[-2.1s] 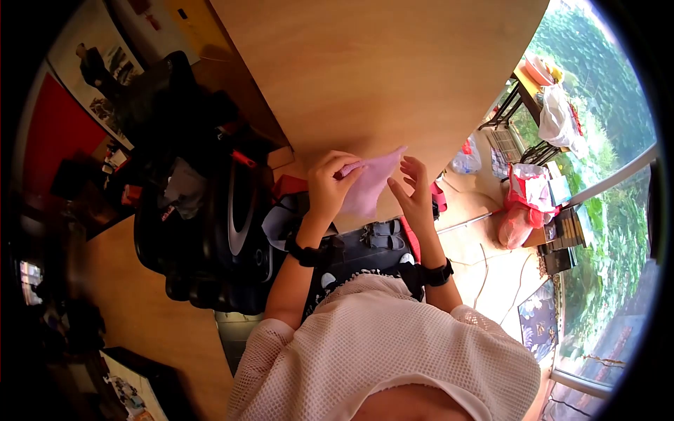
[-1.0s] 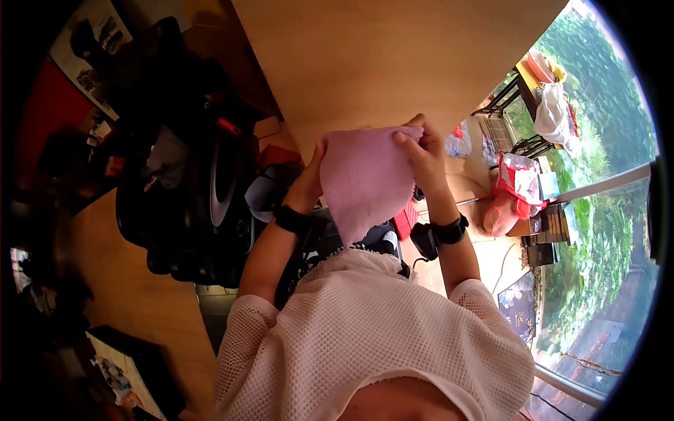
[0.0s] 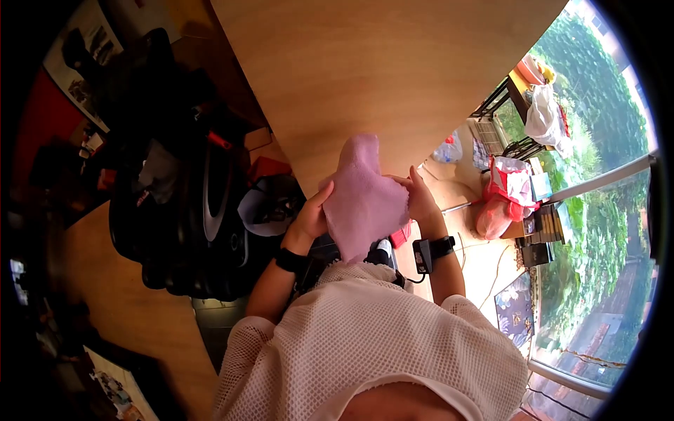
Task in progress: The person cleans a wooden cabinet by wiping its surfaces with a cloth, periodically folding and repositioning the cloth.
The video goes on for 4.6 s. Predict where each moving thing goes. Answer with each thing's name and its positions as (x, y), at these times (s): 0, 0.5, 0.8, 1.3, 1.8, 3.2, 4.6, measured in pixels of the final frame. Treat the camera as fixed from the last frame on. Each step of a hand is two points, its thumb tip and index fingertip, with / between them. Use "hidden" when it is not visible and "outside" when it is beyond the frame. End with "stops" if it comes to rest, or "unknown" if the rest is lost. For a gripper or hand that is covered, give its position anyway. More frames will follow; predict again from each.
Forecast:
pink cloth: (363, 200) (368, 202) (375, 200) (372, 198) (384, 168) (378, 209) (397, 191)
left hand: (330, 184)/(351, 181) (339, 192)/(349, 190) (338, 197)/(346, 200) (342, 194)/(348, 193) (346, 178)/(351, 175) (342, 201)/(349, 202) (375, 179)/(374, 171)
right hand: (409, 165)/(379, 174) (395, 188)/(391, 177) (396, 188)/(396, 173) (397, 198)/(398, 183) (417, 186)/(425, 154) (426, 183)/(425, 174) (427, 172)/(426, 163)

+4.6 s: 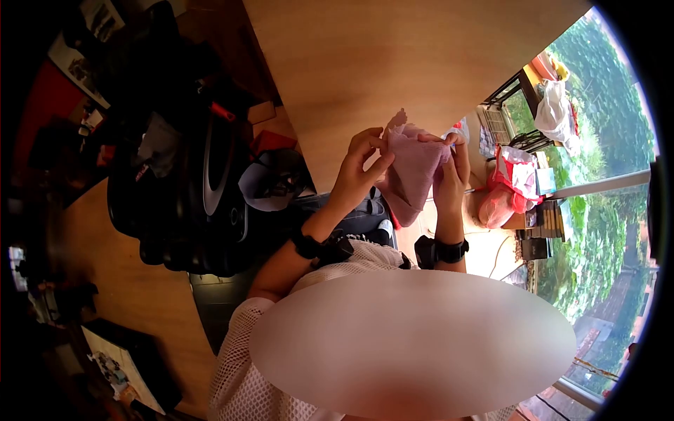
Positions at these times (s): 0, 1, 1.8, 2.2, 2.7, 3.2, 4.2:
pink cloth: (413, 168) (383, 152) (344, 179) (336, 103) (326, 84) outside (371, 87)
left hand: (390, 154)/(389, 146) (356, 166)/(341, 132) (324, 167)/(323, 153) (300, 92)/(284, 82) (327, 116)/(328, 96) (347, 30)/outside (379, 109)/(372, 84)
right hand: (445, 151)/(444, 141) (421, 144)/(419, 132) (372, 166)/(367, 156) (375, 82)/(379, 75) (331, 106)/(332, 79) (314, 20)/outside (362, 105)/(371, 83)

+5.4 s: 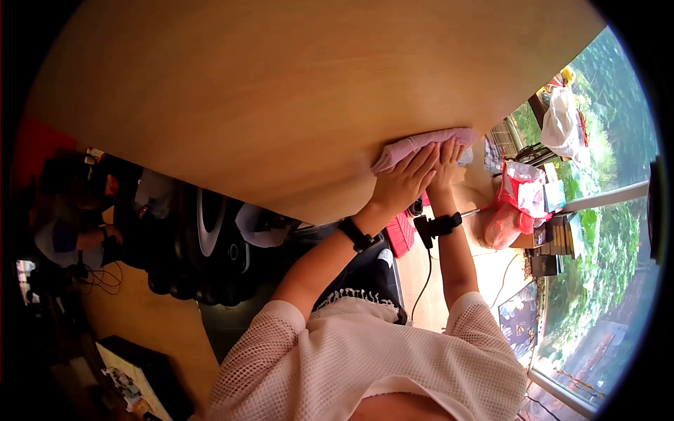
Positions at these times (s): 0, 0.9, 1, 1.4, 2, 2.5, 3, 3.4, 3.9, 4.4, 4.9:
pink cloth: (423, 146) (321, 182) (298, 190) (327, 183) (362, 181) (295, 204) (397, 179) (445, 90) (330, 168) (174, 99) (224, 160)
left hand: (434, 174)/(434, 148) (332, 215)/(316, 190) (314, 219)/(293, 194) (360, 218)/(329, 187) (372, 214)/(348, 190) (315, 226)/(285, 213) (389, 220)/(383, 190) (451, 159)/(439, 111) (321, 196)/(317, 174) (200, 173)/(162, 123) (230, 201)/(202, 176)
right hand: (419, 155)/(430, 139) (322, 197)/(319, 183) (302, 204)/(295, 190) (341, 193)/(328, 184) (372, 189)/(351, 183) (311, 210)/(287, 208) (407, 188)/(390, 183) (445, 127)/(442, 92) (326, 191)/(316, 166) (189, 144)/(142, 101) (213, 199)/(185, 178)

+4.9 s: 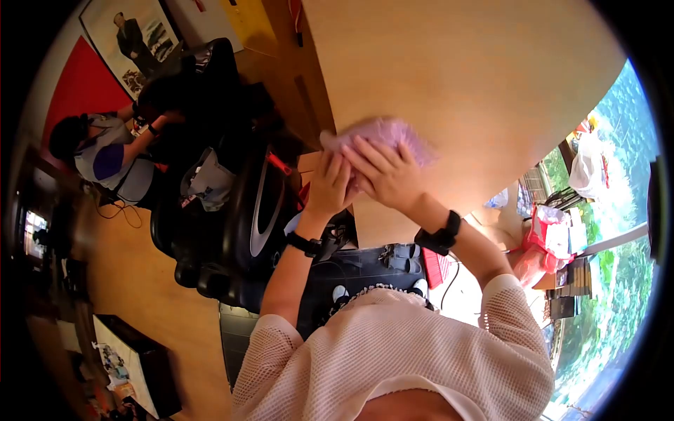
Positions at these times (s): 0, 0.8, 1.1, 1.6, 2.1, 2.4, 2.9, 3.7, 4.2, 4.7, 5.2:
pink cloth: (377, 142) (361, 149) (358, 86) (368, 153) (370, 165) (363, 66) (357, 54) hidden hidden hidden (396, 187)
left hand: (362, 181)/(347, 151) (340, 169)/(336, 140) (351, 144)/(310, 86) (373, 179)/(335, 142) (378, 186)/(337, 156) (381, 117)/(312, 67) (385, 116)/(346, 54) unknown
right hand: (357, 172)/(346, 145) (339, 162)/(352, 141) (330, 117)/(358, 82) (348, 172)/(364, 151) (356, 179)/(365, 161) (348, 111)/(349, 67) (353, 88)/(368, 39) unknown

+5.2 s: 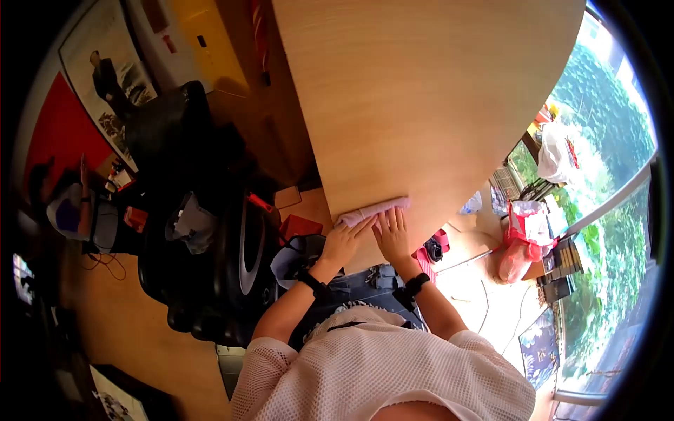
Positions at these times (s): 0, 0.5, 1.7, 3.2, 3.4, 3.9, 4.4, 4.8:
pink cloth: (374, 210) (380, 138) (388, 163) (355, 172) (369, 172) (451, 160) (562, 97) (495, 154)
left hand: (360, 239)/(371, 219) (375, 175)/(381, 151) (380, 193)/(388, 170) (341, 207)/(354, 181) (355, 205)/(369, 181) (442, 189)/(457, 166) (538, 85)/(552, 62) (482, 179)/(496, 162)
right hand: (373, 232)/(382, 212) (377, 163)/(394, 130) (378, 184)/(401, 157) (334, 192)/(370, 168) (350, 190)/(382, 168) (441, 173)/(468, 156) (529, 69)/(544, 49) (485, 169)/(499, 151)

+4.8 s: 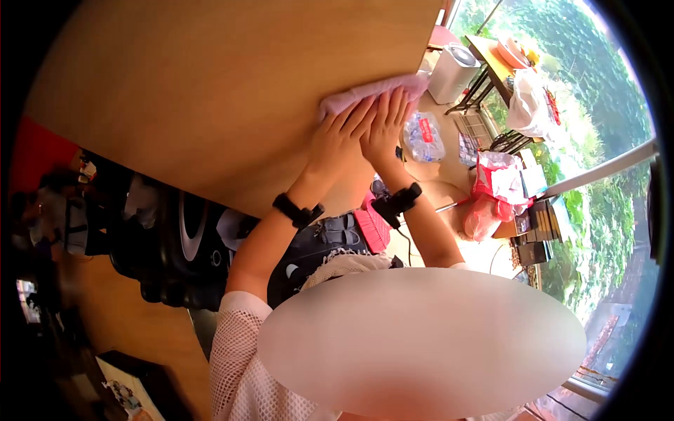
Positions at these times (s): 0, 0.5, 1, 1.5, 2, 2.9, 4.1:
pink cloth: (375, 96) (364, 131) (361, 258) (390, 374) outside outside hidden
left hand: (358, 132)/(373, 107) (341, 130)/(353, 112) (345, 256)/(350, 248) (388, 365)/(390, 361) outside outside unknown
right hand: (362, 117)/(383, 91) (392, 132)/(396, 120) (377, 263)/(380, 259) (392, 384)/(395, 379) outside outside unknown

